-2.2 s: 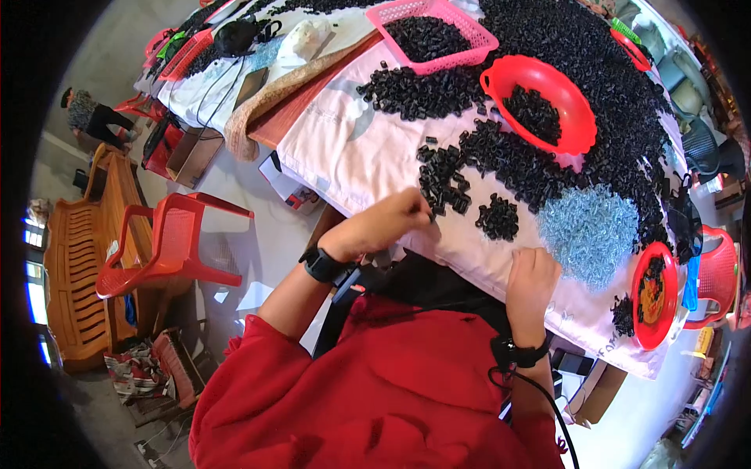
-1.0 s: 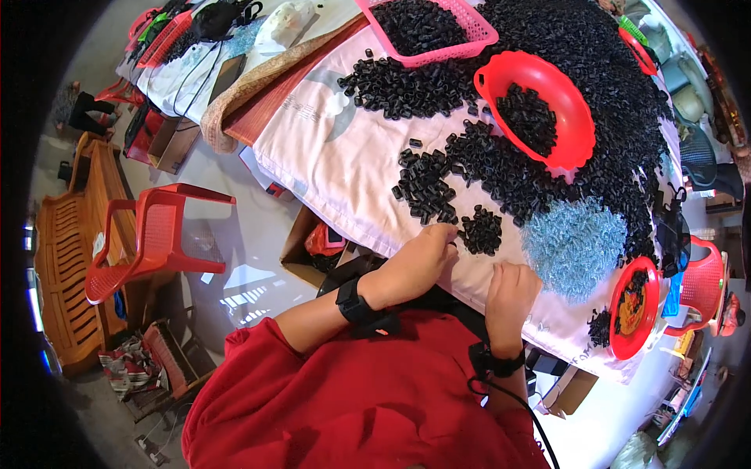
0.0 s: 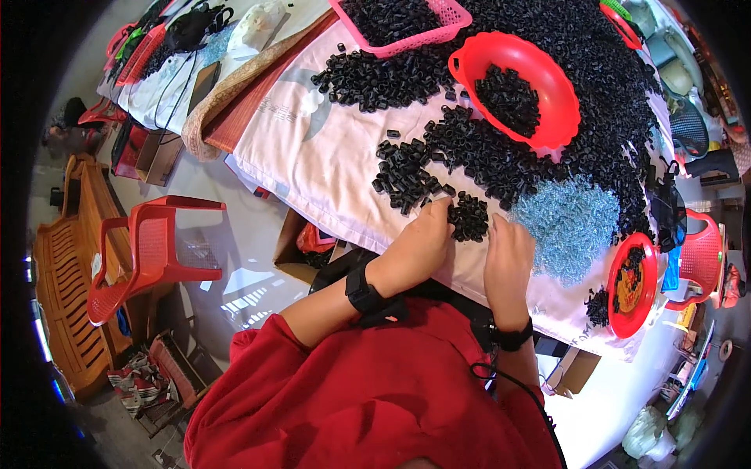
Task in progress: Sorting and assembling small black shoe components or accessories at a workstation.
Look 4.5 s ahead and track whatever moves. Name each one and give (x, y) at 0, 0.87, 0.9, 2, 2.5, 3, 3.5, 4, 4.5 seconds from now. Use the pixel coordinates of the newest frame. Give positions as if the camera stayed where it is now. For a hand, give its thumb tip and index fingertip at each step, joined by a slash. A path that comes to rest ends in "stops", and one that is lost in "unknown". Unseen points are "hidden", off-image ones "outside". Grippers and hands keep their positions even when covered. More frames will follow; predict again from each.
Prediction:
black plastic cap: hidden hidden hidden hidden (447, 268) (448, 277) (451, 286) stops
left hand: (448, 229)/(448, 199) (449, 223)/(459, 194) (449, 224)/(460, 195) (444, 234)/(447, 212) (444, 272)/(455, 270) (444, 283)/(458, 274) (444, 281)/(453, 278) stops
right hand: (492, 235)/(496, 216) (494, 233)/(492, 207) (494, 234)/(491, 208) (484, 255)/(481, 226) (487, 254)/(488, 233) (472, 281)/(474, 275) (473, 285)/(473, 279) (463, 290)/(462, 283) (467, 286)/(467, 272)

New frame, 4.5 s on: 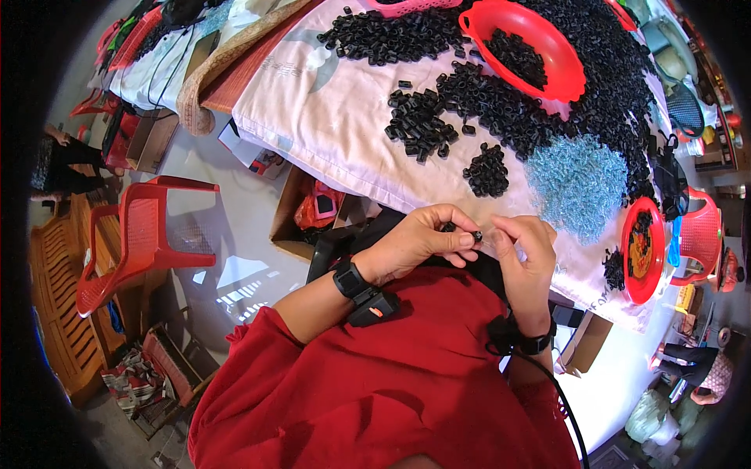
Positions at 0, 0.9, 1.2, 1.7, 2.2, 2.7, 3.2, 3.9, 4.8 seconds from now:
black plastic cap: (478, 236) (478, 240) (477, 241) (475, 238) (477, 234) (477, 236) (478, 237) (474, 242) (467, 252)
left hand: (469, 236)/(475, 233) (470, 242)/(473, 238) (470, 243)/(474, 238) (468, 242)/(473, 239) (470, 239)/(478, 233) (469, 242)/(476, 236) (470, 240)/(476, 238) (468, 231)/(470, 239) (472, 232)/(464, 255)
right hand: (493, 235)/(492, 220) (498, 207)/(497, 193) (502, 207)/(505, 200) (489, 212)/(494, 207) (500, 232)/(498, 219) (488, 238)/(487, 226) (484, 243)/(485, 226) (469, 250)/(484, 226) (463, 259)/(471, 246)

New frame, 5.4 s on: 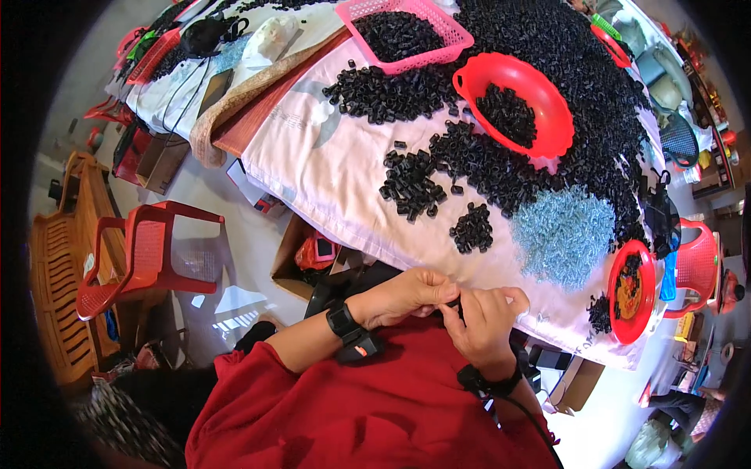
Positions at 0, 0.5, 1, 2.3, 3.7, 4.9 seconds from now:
black plastic cap: (453, 303) (457, 224) (464, 213) hidden hidden hidden
left hand: (457, 286)/(450, 306) (453, 209)/(470, 220) (460, 192)/(478, 210) (474, 137)/(483, 139) (466, 169)/(460, 160) (495, 271)/(493, 270)
right hand: (447, 307)/(460, 296) (484, 275)/(484, 268) (482, 274)/(482, 267) (479, 274)/(481, 267) (478, 274)/(480, 266) (504, 291)/(504, 279)

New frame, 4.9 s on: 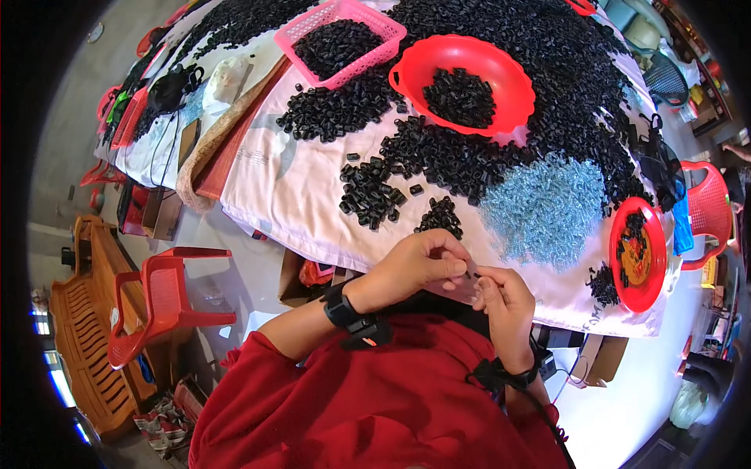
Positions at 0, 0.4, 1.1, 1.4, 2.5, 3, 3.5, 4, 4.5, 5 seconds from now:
left hand: (464, 264)/(466, 263) (465, 286)/(473, 278) (444, 292)/(450, 288) (439, 292)/(445, 288) stops
right hand: (483, 282)/(481, 269) (479, 293)/(478, 289) (609, 288)/(616, 274) (591, 276)/(596, 268) (589, 262)/(594, 242) (584, 268)/(583, 249) (549, 275)/(558, 256) (575, 282)/(577, 259) (535, 284)/(542, 266) (532, 251)/(532, 233)

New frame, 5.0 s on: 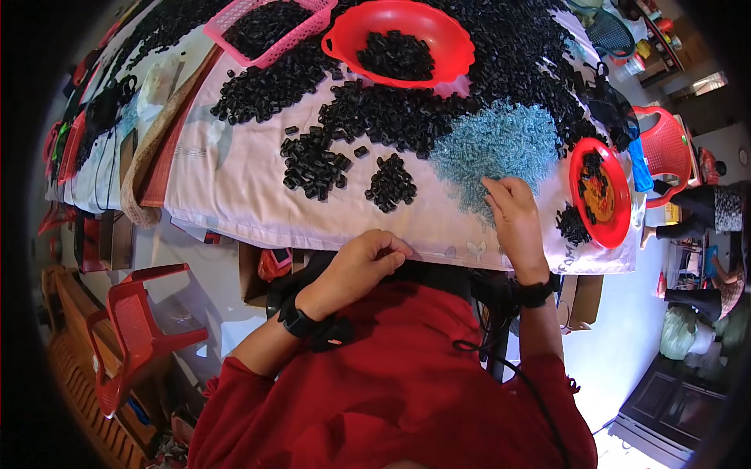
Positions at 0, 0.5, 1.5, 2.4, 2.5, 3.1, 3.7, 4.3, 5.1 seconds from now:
black plastic cap: hidden hidden hidden hidden hidden (392, 232) (402, 254) stops
left hand: (402, 257)/(406, 255) (403, 258)/(408, 255) (401, 260)/(406, 258) (368, 156)/(355, 151) (369, 157)/(355, 152) (388, 236)/(389, 222) (400, 263)/(411, 247) (398, 261)/(408, 249) (401, 266)/(407, 254)
right hand: (491, 199)/(488, 181) (476, 203)/(467, 186) (495, 227)/(496, 219) (501, 219)/(503, 208) (501, 217)/(504, 206) (475, 228)/(473, 219) (419, 250)/(420, 244) (423, 257)/(420, 247) (417, 263)/(415, 257)

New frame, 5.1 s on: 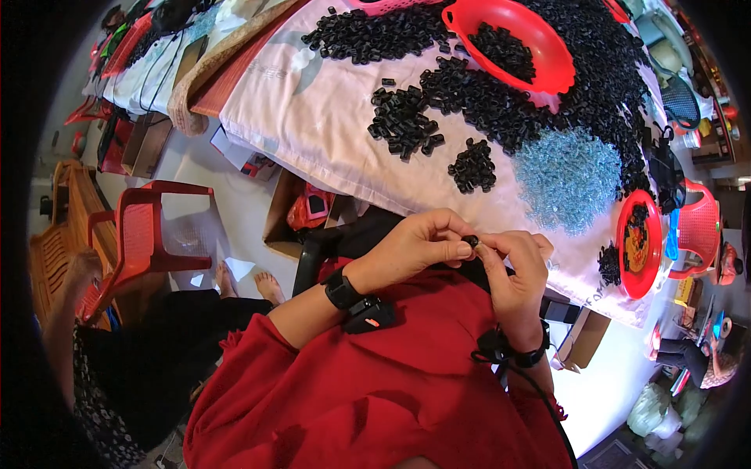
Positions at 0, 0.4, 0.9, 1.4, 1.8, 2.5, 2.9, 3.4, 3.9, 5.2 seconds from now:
black plastic cap: (471, 240) (468, 241) (467, 240) (466, 250) (478, 250) (463, 235) (479, 240) (492, 238) stops
small black plastic insert: hidden hidden hidden hidden hidden (490, 223) (505, 235) (514, 236) (512, 238) (497, 235)
left hand: (465, 249)/(472, 239) (463, 249)/(470, 236) (461, 247)/(468, 237) (463, 258)/(471, 245) (473, 261)/(480, 251) (457, 244)/(467, 234) (472, 250)/(479, 236) (485, 249)/(494, 234) stops
right hand: (483, 250)/(484, 244) (481, 248)/(479, 238) (477, 251)/(477, 241) (470, 201)/(469, 189) (477, 193)/(480, 184) (493, 221)/(493, 214) (504, 240)/(502, 228) (515, 240)/(520, 226) (515, 242)/(519, 228) (489, 255)/(503, 226)

